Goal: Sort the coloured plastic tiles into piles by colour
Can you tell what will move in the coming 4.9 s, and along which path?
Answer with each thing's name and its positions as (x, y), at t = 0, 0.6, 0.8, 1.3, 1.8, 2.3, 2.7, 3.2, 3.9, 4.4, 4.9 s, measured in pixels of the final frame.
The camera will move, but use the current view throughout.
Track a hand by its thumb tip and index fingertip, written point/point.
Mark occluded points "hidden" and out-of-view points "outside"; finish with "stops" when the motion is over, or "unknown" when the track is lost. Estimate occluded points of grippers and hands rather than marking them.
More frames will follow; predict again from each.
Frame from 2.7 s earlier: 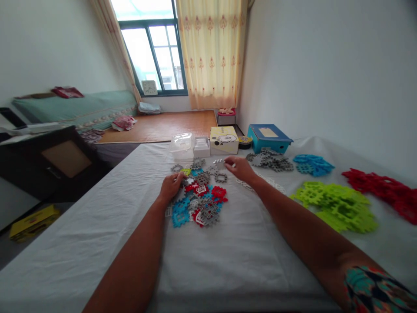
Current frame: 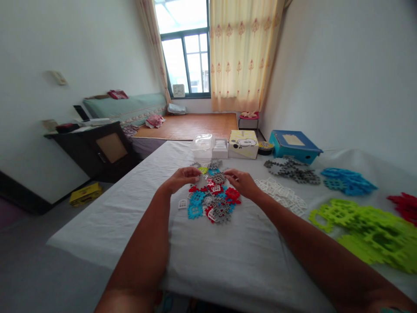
grey toothed tile: (220, 177) (266, 160) (282, 160) hidden hidden hidden hidden hidden hidden hidden hidden
grey toothed tile: hidden hidden hidden hidden (218, 180) (219, 181) (223, 177) (222, 176) (276, 167) hidden hidden
left hand: (199, 181)/(201, 176) (207, 176)/(207, 174) (207, 175)/(207, 174) (204, 177)/(205, 174) (211, 183)/(213, 183) (215, 187)/(217, 186) (217, 214)/(227, 200) (220, 217)/(231, 206) (219, 187)/(221, 172) (216, 180)/(218, 171) (212, 203)/(218, 196)
right hand: (227, 177)/(224, 176) (270, 158)/(269, 158) (291, 160)/(291, 158) (268, 159)/(266, 154) (226, 187)/(221, 183) (224, 189)/(221, 187) (230, 180)/(226, 180) (230, 180)/(226, 178) (282, 155)/(282, 151) (243, 166)/(241, 161) unknown

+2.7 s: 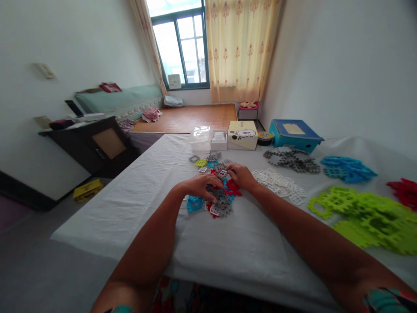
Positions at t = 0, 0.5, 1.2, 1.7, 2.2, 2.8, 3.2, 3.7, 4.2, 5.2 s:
grey toothed tile: (222, 169) (221, 168) (276, 157) hidden hidden hidden hidden hidden hidden hidden
grey four-pane window tile: hidden hidden (226, 207) (226, 207) (226, 207) (225, 206) (222, 184) (282, 144) hidden hidden
grey toothed tile: hidden hidden hidden hidden hidden hidden hidden (205, 185) (205, 183) (219, 167)
left hand: (216, 206)/(226, 191) (219, 208)/(230, 197) (218, 179)/(220, 163) (215, 172)/(216, 163) (211, 195)/(217, 188) (211, 185)/(212, 183) (207, 183)/(212, 182) (207, 182)/(211, 180) (208, 180)/(213, 177) (215, 173)/(218, 169)
right hand: (229, 172)/(225, 172) (229, 171)/(225, 170) (281, 145)/(282, 140) (242, 157)/(240, 152) unknown

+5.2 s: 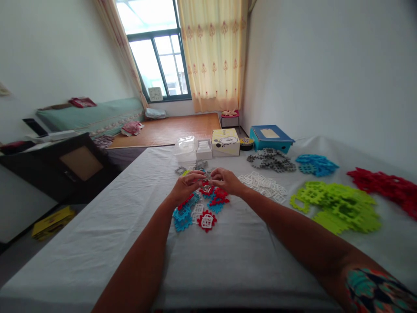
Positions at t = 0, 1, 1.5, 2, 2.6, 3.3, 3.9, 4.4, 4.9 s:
grey square frame tile: hidden (222, 180) (256, 151) (272, 149) hidden hidden hidden hidden hidden
grey toothed tile: hidden hidden hidden hidden (210, 182) (215, 180) (248, 152) hidden hidden
grey lattice tile: hidden hidden hidden hidden hidden hidden (190, 186) (191, 186) (202, 182)
left hand: (203, 184)/(205, 179) (195, 179)/(198, 177) (194, 180)/(198, 177) (190, 179)/(194, 176) (186, 180)/(190, 180) (194, 184)/(196, 178) (198, 188)/(201, 187) (197, 191)/(199, 182) (206, 190)/(207, 174)
right hand: (211, 181)/(213, 176) (225, 186)/(222, 180) (252, 154)/(257, 150) (264, 148)/(265, 143) (216, 186)/(212, 185) (217, 182)/(213, 180) (252, 151)/(254, 149) (277, 149)/(279, 143) (209, 184)/(207, 179)

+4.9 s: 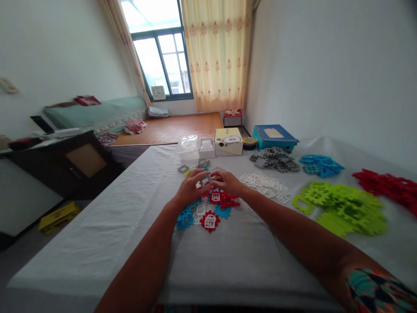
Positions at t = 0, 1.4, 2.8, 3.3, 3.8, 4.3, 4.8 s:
grey lattice tile: (205, 181) (254, 159) hidden hidden hidden hidden hidden
grey lattice tile: hidden (186, 191) (186, 193) (189, 181) (222, 164) (273, 152) hidden
left hand: (208, 189)/(209, 173) (185, 196)/(187, 188) (184, 197)/(186, 194) (190, 180)/(187, 177) (203, 181)/(203, 179) (193, 175)/(194, 172) (186, 178)/(185, 173)
right hand: (211, 183)/(209, 178) (254, 160)/(255, 159) (227, 183)/(227, 184) (219, 183)/(217, 183) (230, 162)/(230, 161) (282, 148)/(284, 147) (226, 164)/(223, 163)

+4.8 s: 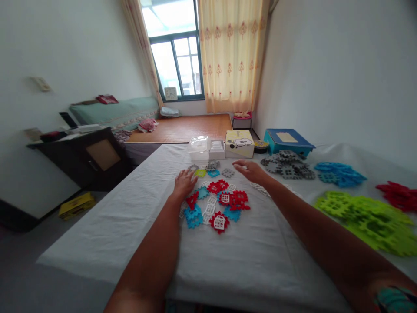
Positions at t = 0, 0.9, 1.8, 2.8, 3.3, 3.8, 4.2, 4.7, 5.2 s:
grey openwork tile: hidden (215, 169) (230, 169) hidden hidden hidden hidden hidden hidden
grey triangular tile: hidden hidden hidden (226, 168) (225, 166) (247, 162) hidden hidden hidden
grey square lattice tile: (227, 173) (227, 173) (227, 173) (227, 173) (227, 173) (227, 173) (223, 177) (257, 161) hidden
grey square frame tile: (193, 168) (196, 169) (199, 178) (201, 179) (201, 179) (201, 179) (199, 176) (197, 177) (204, 175)
left hand: (196, 177)/(195, 172) (195, 179)/(197, 175) (197, 176)/(199, 176) (199, 179)/(203, 178) (199, 179)/(202, 178) (199, 180)/(203, 178) (197, 180)/(200, 176) (196, 182)/(198, 181) (204, 183)/(204, 178)
right hand: (236, 165)/(233, 164) (216, 169)/(218, 170) (238, 167)/(238, 167) (246, 167)/(242, 160) (227, 170)/(226, 167) (244, 167)/(242, 164) (228, 183)/(221, 173) (251, 162)/(252, 158) (210, 176)/(206, 171)

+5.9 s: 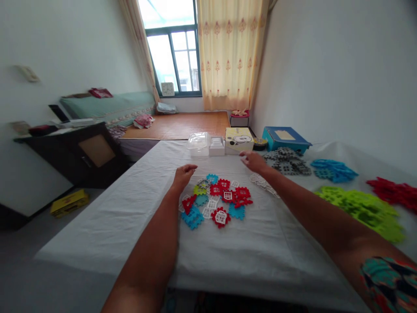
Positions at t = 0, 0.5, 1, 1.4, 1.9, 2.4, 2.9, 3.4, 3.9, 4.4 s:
small grey toothed tile: (203, 184) (210, 170) hidden hidden hidden hidden hidden hidden hidden hidden
red four-pane window tile: (242, 193) (242, 193) (242, 193) (240, 193) (262, 185) outside hidden hidden hidden hidden
right hand: (242, 161)/(239, 157) (216, 173)/(214, 171) (244, 174)/(240, 170) (243, 201)/(238, 192) (269, 195)/(266, 181) outside (396, 196)/(391, 188) (260, 203)/(251, 187) (235, 200)/(228, 188) (240, 203)/(235, 194)

